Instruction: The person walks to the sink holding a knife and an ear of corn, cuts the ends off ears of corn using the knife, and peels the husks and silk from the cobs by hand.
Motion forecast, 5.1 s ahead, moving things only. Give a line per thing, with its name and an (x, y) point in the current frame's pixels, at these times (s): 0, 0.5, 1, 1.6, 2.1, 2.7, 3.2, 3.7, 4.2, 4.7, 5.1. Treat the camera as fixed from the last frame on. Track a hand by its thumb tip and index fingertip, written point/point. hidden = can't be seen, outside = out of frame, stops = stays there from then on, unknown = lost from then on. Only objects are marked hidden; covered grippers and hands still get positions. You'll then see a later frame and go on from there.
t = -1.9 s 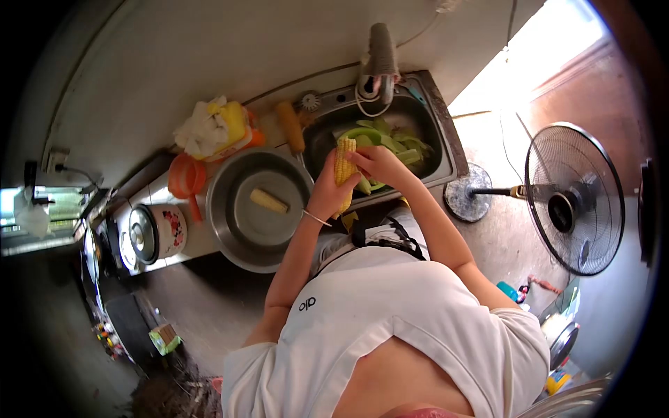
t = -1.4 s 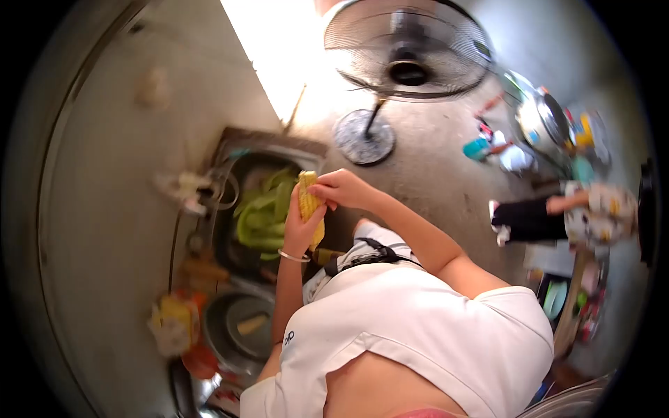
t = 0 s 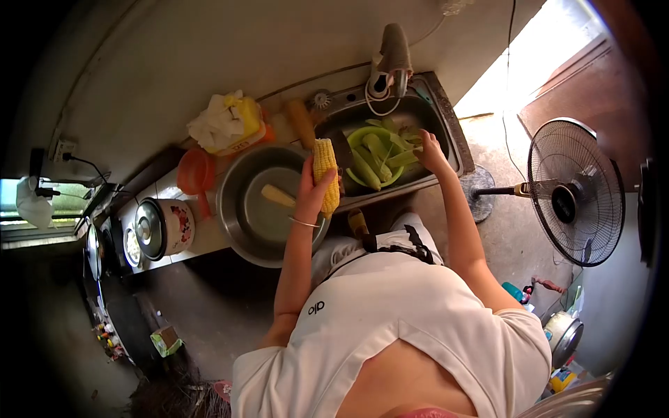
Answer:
husked yellow ear of corn: (326, 176) (309, 166) (332, 159) (355, 151) (354, 157) (354, 153) (335, 145) (352, 148) (341, 155) (351, 158) (342, 165)
left hand: (333, 169)/(324, 154) (324, 173)/(302, 153) (346, 162)/(330, 144) (370, 161)/(351, 132) (356, 152)/(350, 136) (348, 146)/(346, 134) (320, 134)/(336, 131) (342, 138)/(345, 128) (325, 142)/(347, 137) (334, 144)/(356, 143) (328, 150)/(352, 147)
right hand: (415, 140)/(418, 135) (307, 150)/(327, 154) (339, 141)/(350, 147) (365, 137)/(373, 146) (364, 135)/(368, 144) (360, 135)/(366, 145) (387, 142)/(388, 145) (355, 149)/(368, 153) (399, 139)/(399, 144) (357, 158)/(370, 164) (384, 149)/(381, 161)

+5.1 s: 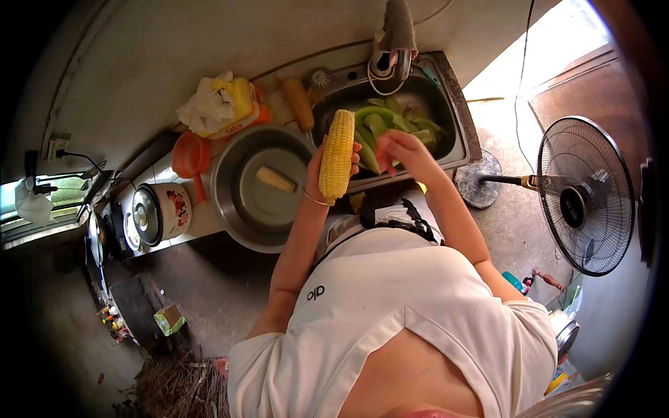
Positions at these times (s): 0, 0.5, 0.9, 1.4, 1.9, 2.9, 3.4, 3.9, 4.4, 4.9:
husked yellow ear of corn: (337, 156) (352, 156) (324, 145) (288, 170) (285, 186) (445, 148) (454, 154) stops
cleaver with wooden handle: hidden hidden (336, 128) (336, 128) (333, 133) (495, 152) (486, 150) (481, 146) (478, 144) (472, 139)
left hand: (321, 139)/(347, 136) (333, 139)/(353, 137) (307, 132)/(330, 126) (269, 162)/(291, 148) (264, 177)/(292, 160) (448, 158)/(444, 140) (453, 164)/(449, 146) (463, 163)/(454, 151) (462, 163)/(453, 151) (457, 163)/(452, 151)
right hand: (383, 141)/(379, 154) (354, 158)/(373, 156) (401, 139)/(399, 136) (359, 144)/(359, 156) (337, 154)/(338, 156) (485, 197)/(490, 191) (486, 182)/(490, 179) (482, 178)/(485, 176) (479, 176)/(484, 175) (477, 168)/(479, 171)

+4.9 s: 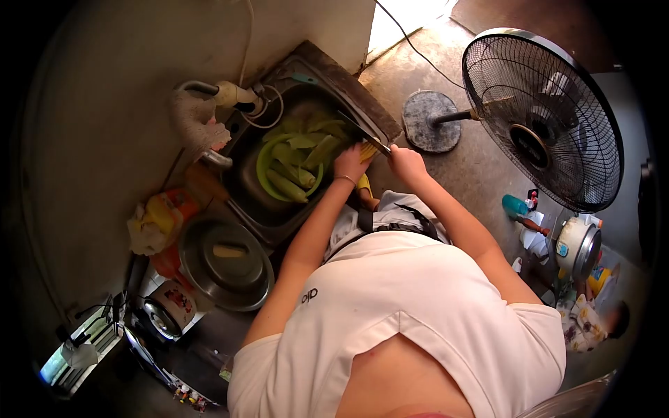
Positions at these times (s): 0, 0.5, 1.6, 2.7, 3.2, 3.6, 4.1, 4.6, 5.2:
husked yellow ear of corn: (365, 153) (365, 154) (326, 195) (343, 186) (335, 198) (325, 195) (333, 192) (306, 171) (320, 168)
cleaver with wooden handle: (367, 134) (361, 132) (408, 161) (336, 98) (344, 84) (349, 73) (318, 96) (342, 86) (324, 110)
left hand: (371, 158)/(361, 147) (373, 158)/(361, 149) (308, 171)/(335, 156) (362, 177)/(334, 141) (327, 175)/(325, 148) (301, 165)/(326, 156) (317, 161)/(338, 159) (284, 165)/(288, 155) (285, 172)/(296, 157)
right hand: (392, 156)/(396, 157) (385, 152)/(390, 152) (440, 172)/(441, 169) (358, 169)/(356, 157) (361, 138)/(361, 135) (367, 118)/(363, 111) (346, 154)/(347, 147) (361, 135)/(362, 121) (355, 144)/(356, 157)

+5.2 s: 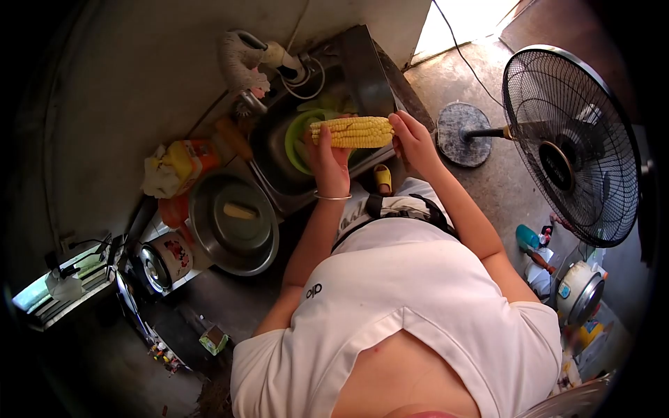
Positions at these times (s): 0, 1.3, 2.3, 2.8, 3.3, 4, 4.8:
husked yellow ear of corn: (352, 133) (371, 146) (368, 136) (369, 138) (367, 139) (365, 135) (361, 137)
cleaver with wooden handle: (368, 77) (373, 127) (363, 144) (361, 143) (356, 139) (353, 127) (354, 107)
left hand: (318, 126)/(331, 117) (391, 155)/(379, 131) (384, 155)/(370, 128) (388, 156)/(378, 136) (384, 152)/(378, 140) (380, 142)/(362, 125) unknown
right hand: (391, 118)/(389, 132) (426, 153)/(431, 145) (421, 156)/(420, 144) (417, 153)/(417, 144) (415, 154)/(409, 138) (407, 142)/(408, 135) (397, 136)/(405, 133)

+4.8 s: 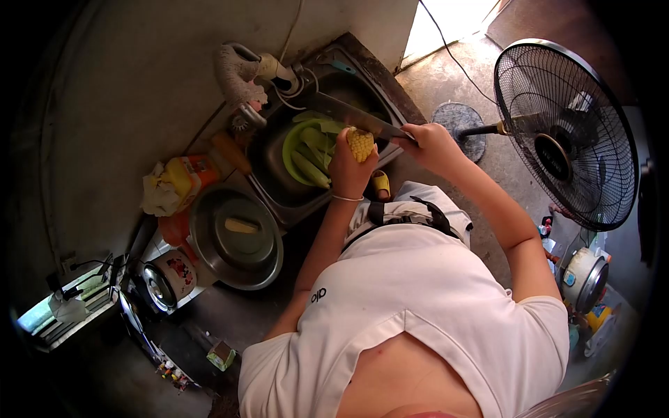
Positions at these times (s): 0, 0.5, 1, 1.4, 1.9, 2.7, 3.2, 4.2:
husked yellow ear of corn: (360, 144) (358, 146) (346, 146) (351, 161) (310, 184) (251, 220) (211, 250) (225, 220)
cleaver with wooden handle: (353, 115) (355, 108) (348, 122) (378, 78) (370, 123) (353, 148) (308, 194) (308, 194)
right hand: (397, 140)/(404, 137) (398, 142)/(401, 135) (390, 137)/(402, 137) (401, 119)/(405, 114) (407, 152)/(391, 131) (359, 157)/(357, 147) (224, 268)/(237, 251) (215, 219)/(213, 202)

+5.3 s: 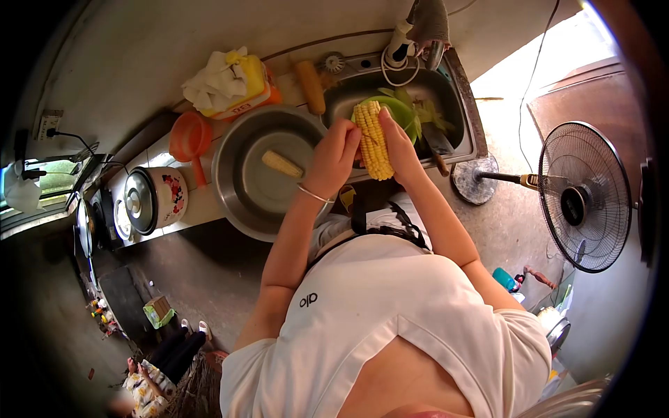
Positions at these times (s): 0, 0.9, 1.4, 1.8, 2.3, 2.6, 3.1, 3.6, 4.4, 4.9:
husked yellow ear of corn: (373, 140) (370, 139) (369, 139) (391, 136) (449, 143) (444, 145) (409, 149) (378, 165) (383, 156) (380, 154)
left hand: (366, 133)/(354, 138) (357, 141)/(356, 150) (357, 156)/(353, 166) (319, 130)/(324, 139) (332, 80)/(331, 86) (341, 74)/(337, 80) (376, 136)/(370, 138) (372, 152)/(355, 160) (369, 164)/(360, 163) (371, 154)/(360, 160)
right hand: (384, 111)/(360, 120) (378, 111)/(357, 118) (381, 116)/(363, 121) (408, 115)/(384, 118) (468, 130)/(447, 127) (462, 133)/(443, 130) (427, 127)/(395, 128) (384, 140)/(363, 138) (397, 130)/(370, 133) (392, 130)/(373, 129)

